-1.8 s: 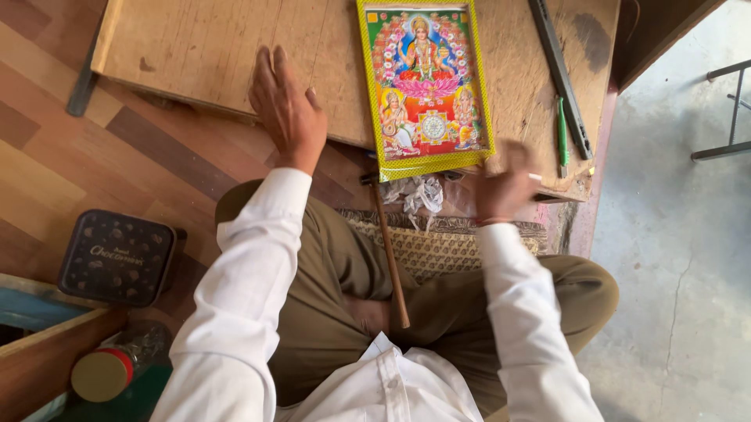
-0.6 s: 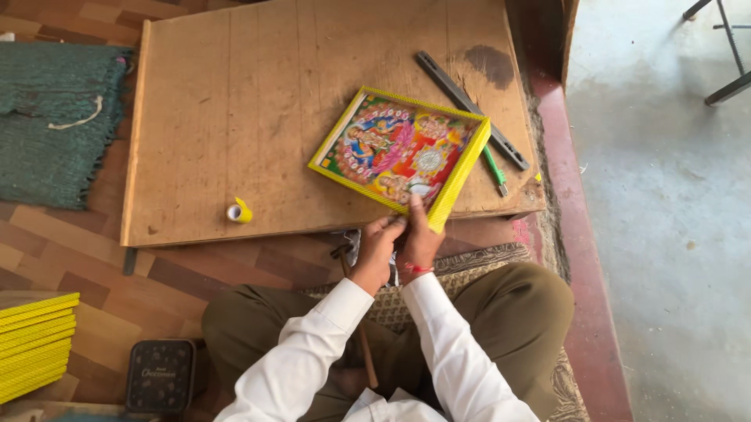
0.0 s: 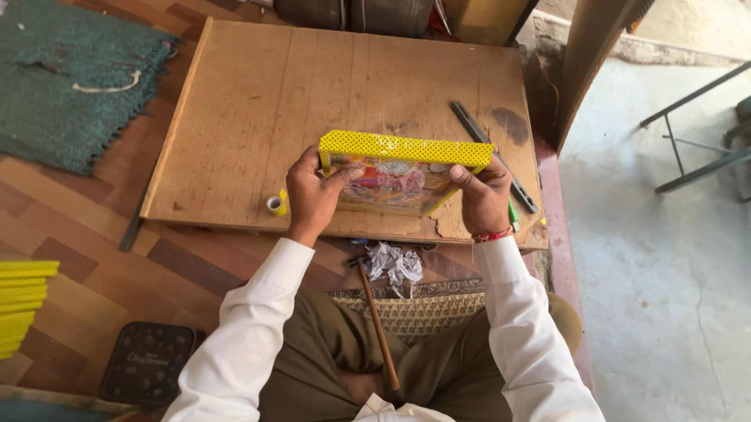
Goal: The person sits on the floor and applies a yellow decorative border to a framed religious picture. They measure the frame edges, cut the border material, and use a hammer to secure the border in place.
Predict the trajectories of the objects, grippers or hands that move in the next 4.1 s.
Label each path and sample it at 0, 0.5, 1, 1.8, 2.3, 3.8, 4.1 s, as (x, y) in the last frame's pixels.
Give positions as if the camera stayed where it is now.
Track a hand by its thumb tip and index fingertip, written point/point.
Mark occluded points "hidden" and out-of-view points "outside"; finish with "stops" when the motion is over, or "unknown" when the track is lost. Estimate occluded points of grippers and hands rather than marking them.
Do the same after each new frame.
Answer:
yellow-bordered deity picture: (399, 176) (407, 179) (402, 181) (385, 182) (386, 183) stops
left hand: (361, 163)/(347, 144) (351, 151)/(352, 154) (340, 150)/(339, 159) (341, 149)/(342, 152) (338, 148)/(336, 149) (351, 155)/(339, 145) (334, 160)/(318, 154)
right hand: (455, 167)/(460, 153) (487, 157)/(482, 161) (479, 153)/(480, 165) (390, 172)/(390, 158) (388, 174)/(390, 158) (474, 144)/(462, 135) (452, 167)/(452, 163)

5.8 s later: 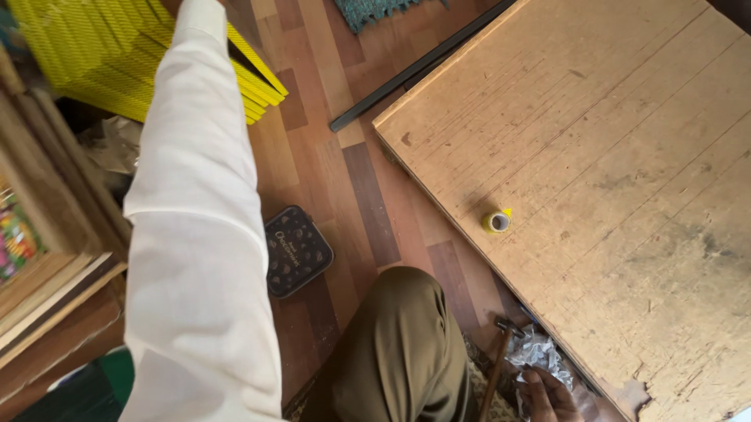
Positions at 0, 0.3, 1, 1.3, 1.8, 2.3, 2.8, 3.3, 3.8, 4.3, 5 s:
wood-framed red goddess picture: (12, 234) (12, 234) (12, 234) (12, 234) (135, 260) (366, 309) (584, 323) (608, 321) stops
right hand: (531, 374)/(534, 372) (530, 367)/(532, 360) (579, 368)/(582, 363) (585, 390)/(590, 382) outside outside outside outside outside (545, 414)/(546, 406) outside

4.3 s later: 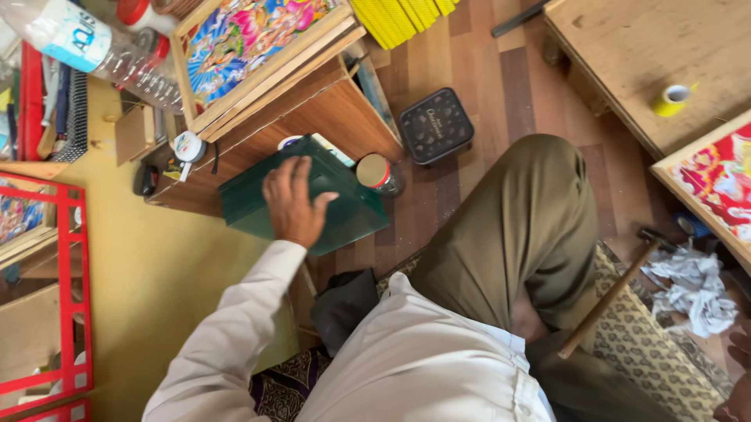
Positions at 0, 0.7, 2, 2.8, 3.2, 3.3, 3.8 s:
clear glass pane: (307, 205) (308, 208) outside outside outside outside outside
left hand: (337, 191)/(308, 158) (330, 168)/(321, 158) (675, 167)/(691, 113) (653, 190)/(679, 157) (648, 192)/(666, 160) (650, 191)/(666, 161) (649, 198)/(670, 179)
right hand: (697, 305)/(700, 300) outside outside outside outside outside outside

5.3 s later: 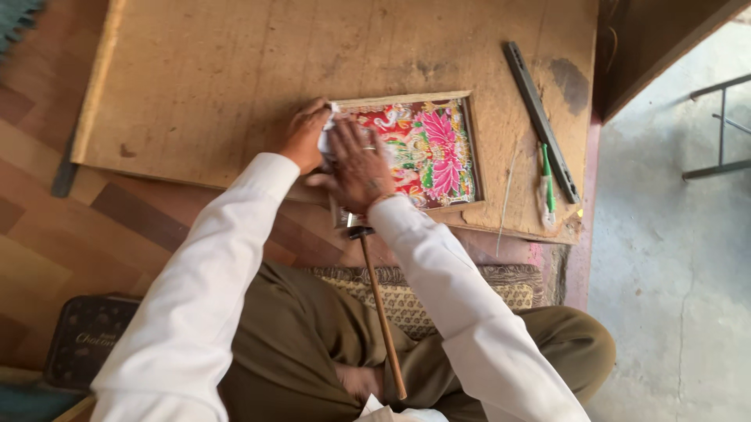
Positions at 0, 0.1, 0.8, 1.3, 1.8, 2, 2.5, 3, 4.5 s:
crumpled white paper wad: (333, 135) (333, 132) (333, 153) (448, 173) (393, 105) (457, 102) (380, 206) (386, 269) (420, 266)
left hand: (330, 154)/(334, 99) (331, 159)/(333, 102) (319, 150)/(331, 108) (330, 177)/(327, 108) (326, 173)/(326, 115) (331, 178)/(327, 111) (331, 176)/(325, 108) (332, 175)/(325, 104) (329, 214)/(324, 202)
right hand: (321, 180)/(344, 127) (322, 178)/(346, 123) (317, 209)/(336, 153) (407, 209)/(443, 164) (364, 148)/(400, 101) (415, 134)/(462, 100) (370, 243)/(387, 198) (399, 263)/(381, 246) (459, 222)/(467, 211)

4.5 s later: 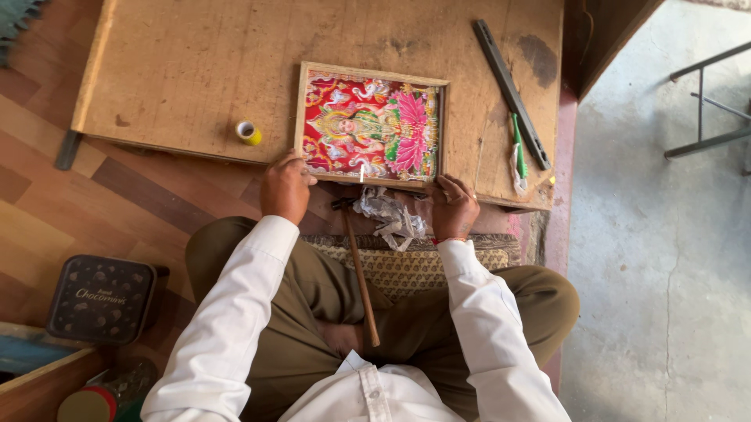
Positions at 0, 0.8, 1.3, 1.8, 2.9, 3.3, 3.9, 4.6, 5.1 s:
yellow dotted border tape: (249, 134) (256, 132) (347, 199) (368, 221) (364, 192) (364, 192) (371, 192) stops
left hand: (310, 178)/(305, 166) (267, 143)/(254, 128) (341, 209)/(338, 200) (364, 232)/(358, 220) (295, 190)/(278, 187) (295, 185)/(288, 180) (303, 190)/(292, 181) (302, 179)/(293, 175) (303, 179)/(295, 179)
right hand: (434, 186)/(442, 175) (471, 189)/(467, 180) (451, 188)/(457, 174) (378, 221)/(376, 215) (449, 188)/(451, 188) (450, 187)/(451, 188) (455, 183)/(455, 189) (454, 183)/(456, 189) (456, 183)/(458, 182)

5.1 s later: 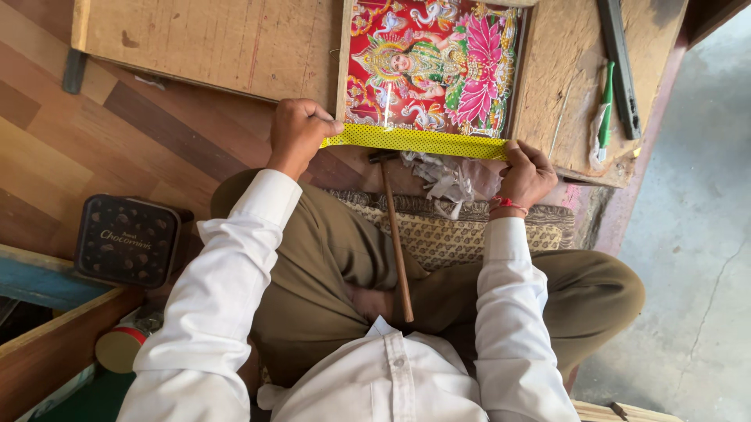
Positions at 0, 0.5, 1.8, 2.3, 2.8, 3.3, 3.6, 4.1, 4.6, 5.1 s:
wood-framed red goddess picture: (431, 66) (431, 66) (431, 66) (431, 66) (431, 66) (430, 71) (434, 79) (481, 123) (476, 100) (430, 95)
clear glass pane: (431, 66) (431, 66) (431, 66) (431, 66) (431, 66) (430, 71) (434, 79) (481, 123) (476, 100) (430, 95)
yellow dotted border tape: (418, 142) (421, 141) (416, 141) (423, 139) (424, 138) (428, 140) (426, 143) (511, 160) (485, 36) (428, 56)
left hand: (339, 126)/(330, 125) (338, 122)/(333, 121) (370, 135)/(359, 102) (399, 144)/(370, 99) (411, 144)/(371, 99) (370, 136)/(369, 95) (363, 97)/(341, 87) (397, 144)/(394, 140) (393, 73)/outside (356, 64)/(345, 49)
right hand: (515, 143)/(517, 143) (344, 168)/(366, 130) (475, 145)/(501, 109) (458, 149)/(500, 121) (447, 148)/(505, 114) (500, 148)/(501, 114) (513, 138)/(526, 99) (486, 153)/(489, 144) (538, 142)/(527, 110) (503, 100)/(490, 59)

